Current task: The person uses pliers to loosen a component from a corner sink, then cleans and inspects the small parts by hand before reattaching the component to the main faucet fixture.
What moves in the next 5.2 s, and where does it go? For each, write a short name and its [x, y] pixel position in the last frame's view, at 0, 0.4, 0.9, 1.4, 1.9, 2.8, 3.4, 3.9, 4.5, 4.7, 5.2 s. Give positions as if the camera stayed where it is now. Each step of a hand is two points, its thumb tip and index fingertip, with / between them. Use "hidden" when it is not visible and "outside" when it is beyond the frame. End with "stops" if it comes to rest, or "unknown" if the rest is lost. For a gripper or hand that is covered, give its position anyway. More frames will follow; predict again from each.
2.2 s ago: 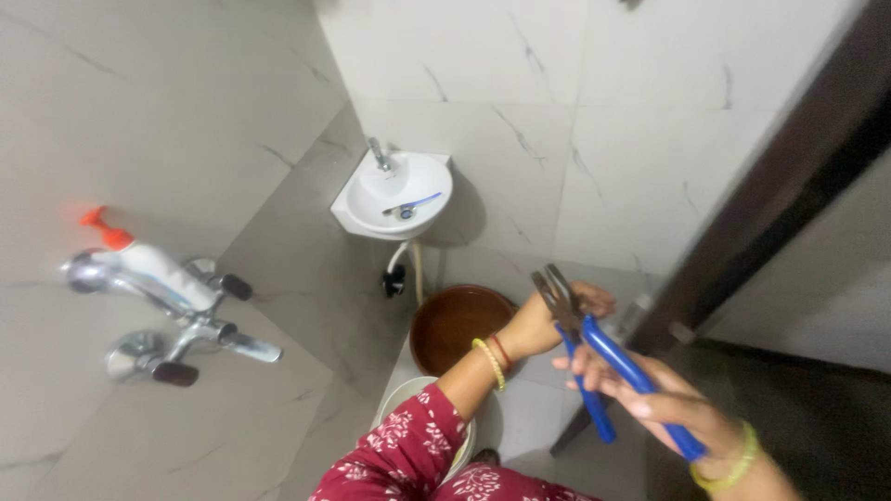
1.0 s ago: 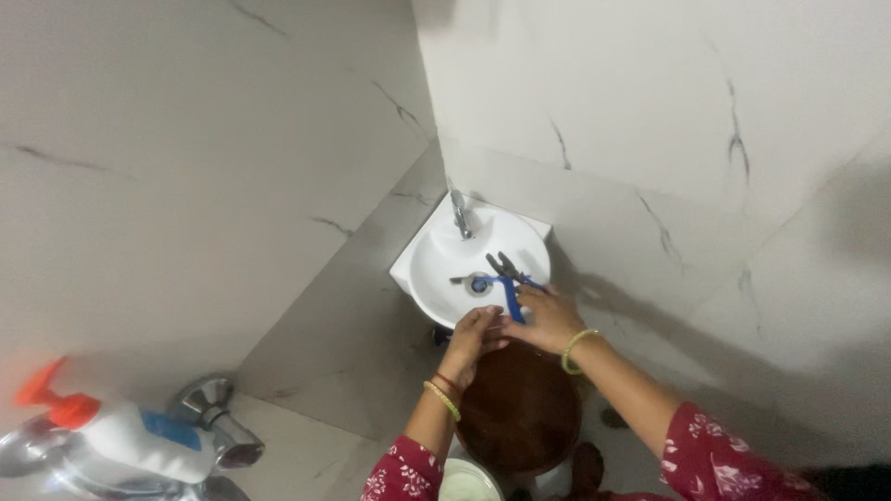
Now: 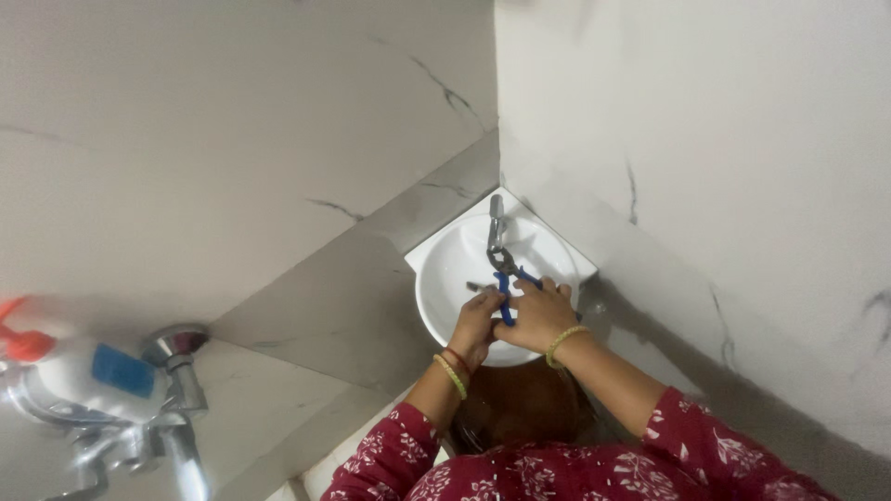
blue-handled pliers: [510, 276] [512, 269] [531, 269] [520, 278] [522, 268] [525, 262] [523, 263] [523, 259] stops
left hand: [499, 293]/[507, 296] [510, 277]/[523, 282] [542, 267]/[548, 271] [521, 276]/[528, 280] [520, 265]/[530, 270] [532, 263]/[534, 268] [531, 263]/[533, 268] [538, 264]/[536, 269] [527, 259]/[532, 259] [533, 250]/[539, 251] [529, 253]/[536, 252]
right hand: [500, 335]/[511, 313] [507, 320]/[524, 302] [546, 312]/[550, 299] [539, 296]/[547, 270] [548, 273]/[542, 268] [555, 258]/[551, 261] [556, 260]/[551, 258] [556, 258]/[553, 256] [524, 301]/[537, 243] [528, 302]/[536, 246] [525, 300]/[527, 241]

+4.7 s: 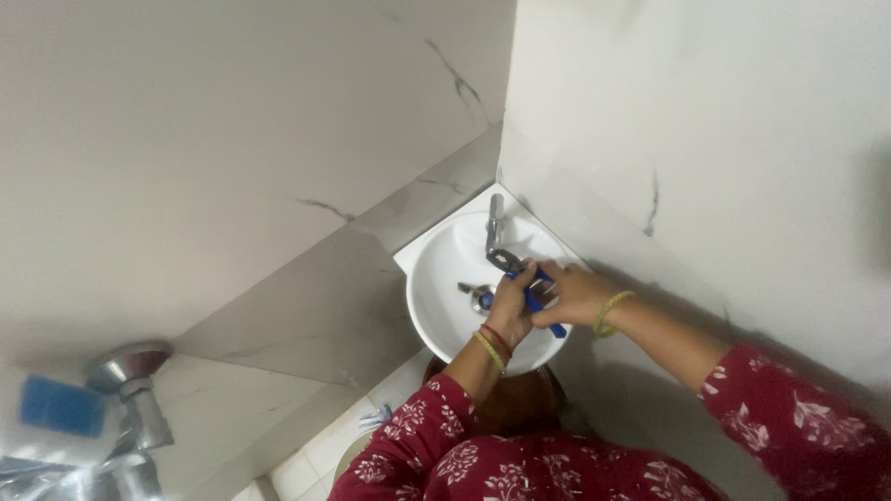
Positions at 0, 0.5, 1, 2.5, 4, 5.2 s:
blue-handled pliers: [522, 273] [515, 271] [513, 282] [495, 305] [514, 279] [509, 270]
left hand: [532, 264]/[537, 263] [525, 265]/[533, 263] [521, 272]/[529, 278] [505, 319]/[500, 301] [525, 288]/[524, 281] [522, 281]/[525, 291]
right hand: [537, 327]/[537, 260] [533, 323]/[526, 255] [519, 340]/[529, 275] [510, 329]/[502, 314] [535, 336]/[533, 321] [536, 272]/[547, 272]

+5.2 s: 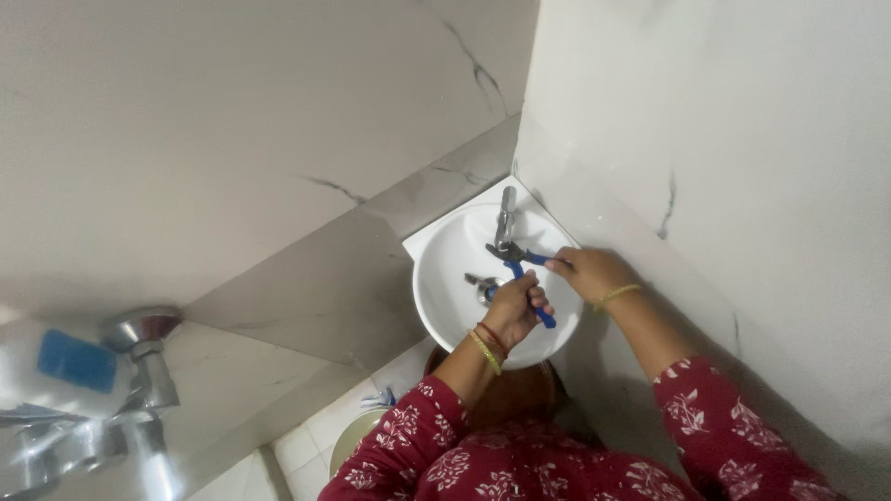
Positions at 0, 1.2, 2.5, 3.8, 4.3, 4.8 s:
blue-handled pliers: [521, 260] [520, 264] [519, 270] [506, 280] [465, 294] [473, 291]
left hand: [532, 272]/[535, 282] [531, 277]/[535, 289] [536, 295]/[543, 268] [492, 299]/[506, 300] [471, 320]/[473, 312] [480, 313]/[480, 306]
right hand: [548, 264]/[558, 265] [551, 268]/[562, 270] [546, 269]/[554, 288] [524, 311]/[515, 314] [510, 262]/[506, 250] [499, 255]/[500, 253]

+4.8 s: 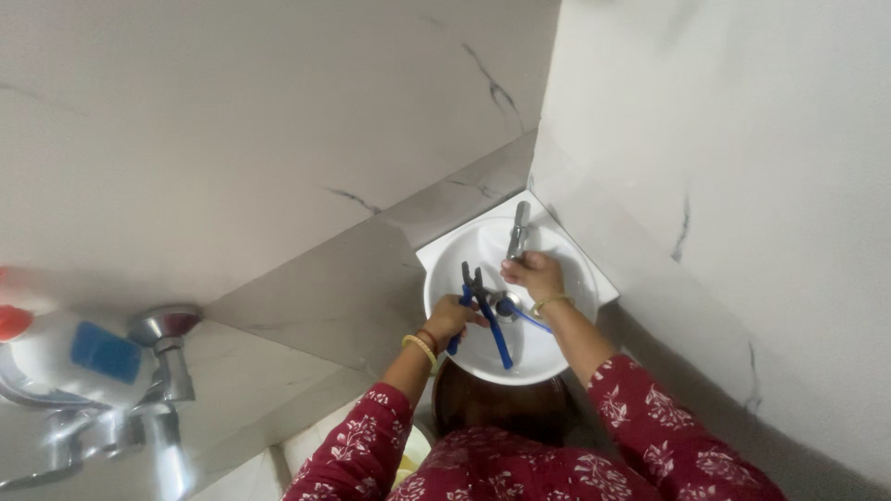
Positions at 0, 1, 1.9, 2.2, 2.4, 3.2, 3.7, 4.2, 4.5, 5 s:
blue-handled pliers: [476, 298] [487, 299] [496, 301] stops
small metal faucet aerator: [512, 260] [510, 260] [502, 261] [504, 260] [510, 259] [512, 256] [509, 272] [513, 284] [507, 290] [477, 274]
left hand: [481, 320]/[481, 313] [466, 316]/[466, 306] [471, 308]/[461, 297] [471, 308]/[460, 302] [473, 303]/[464, 298] [477, 294]/[466, 292] [473, 293]/[463, 292] [468, 291]/[461, 291] [485, 297]/[485, 271] [482, 282]/[479, 264]
right hand: [504, 264]/[506, 262] [503, 264]/[504, 257] [502, 266]/[500, 264] [511, 265]/[512, 260] [520, 260]/[510, 258] [520, 258]/[511, 256] [516, 277]/[508, 261] [519, 284]/[508, 264] [515, 296]/[508, 263] [503, 229]/[526, 210]

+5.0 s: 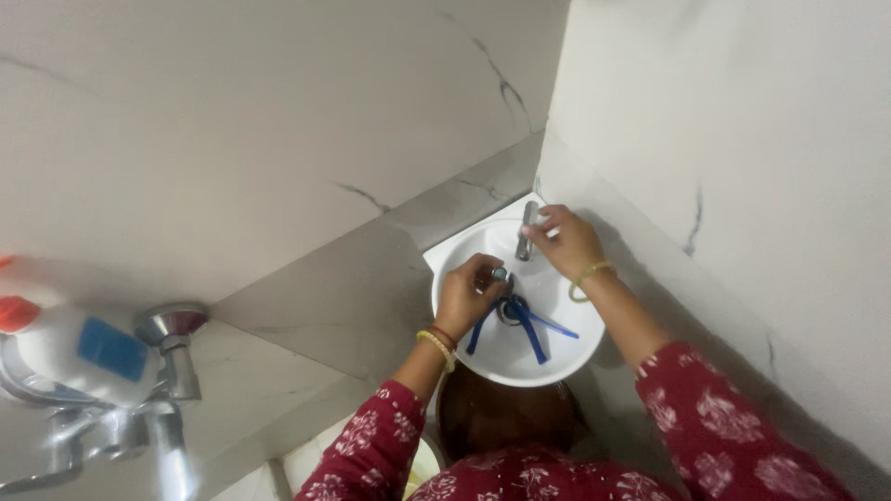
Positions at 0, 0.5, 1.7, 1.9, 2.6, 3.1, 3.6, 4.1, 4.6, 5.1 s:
blue toothbrush: [544, 321] [544, 321] [544, 321] [544, 321] [544, 321] [554, 305] [538, 207] [530, 272] [516, 322] [504, 328]
small metal faucet aerator: [500, 274] [517, 272] [520, 284] [523, 285] [521, 289] [520, 296] [509, 290] [488, 305] [481, 306] [476, 306]
chrome faucet lever: [530, 213] [539, 206] [543, 214] [543, 214] [543, 214] [543, 214] [540, 210] [607, 476] stops
left hand: [502, 284]/[498, 266] [515, 274]/[521, 264] [523, 295]/[517, 278] [527, 286]/[525, 275] [517, 285]/[532, 279] [520, 287]/[525, 286] [521, 302]/[517, 292] [495, 315]/[492, 296] stops
right hand: [522, 231]/[543, 212] [536, 217]/[534, 200] [532, 281]/[533, 279] [526, 286]/[529, 288] [542, 284]/[542, 276] [571, 316]/[573, 322] [544, 216]/[552, 220] [534, 289]/[539, 302] [523, 334]/[529, 337] [508, 336]/[516, 326]

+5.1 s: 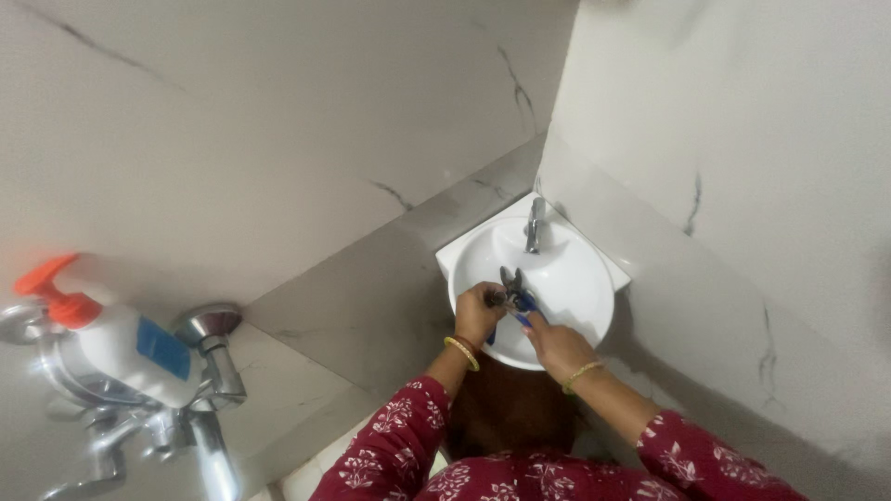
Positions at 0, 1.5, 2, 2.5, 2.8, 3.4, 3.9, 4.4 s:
blue toothbrush: [522, 317] [333, 256] [296, 271] [293, 281] [369, 277] [569, 290] [560, 318] [565, 311]
small metal faucet aerator: [494, 298] [202, 240] [167, 270] [152, 273] [200, 287] [488, 288] [524, 301] [525, 302]
left hand: [509, 306]/[503, 290] [224, 235]/[201, 215] [192, 256]/[163, 241] [172, 264]/[144, 248] [218, 280]/[185, 262] [498, 299]/[494, 282] [537, 313]/[524, 297] [536, 312]/[524, 296]
right hand: [528, 324]/[533, 315] [323, 233]/[306, 266] [282, 244]/[262, 283] [281, 259]/[261, 298] [368, 259]/[349, 294] [574, 292]/[570, 300] [566, 326]/[559, 313] [579, 319]/[569, 316]

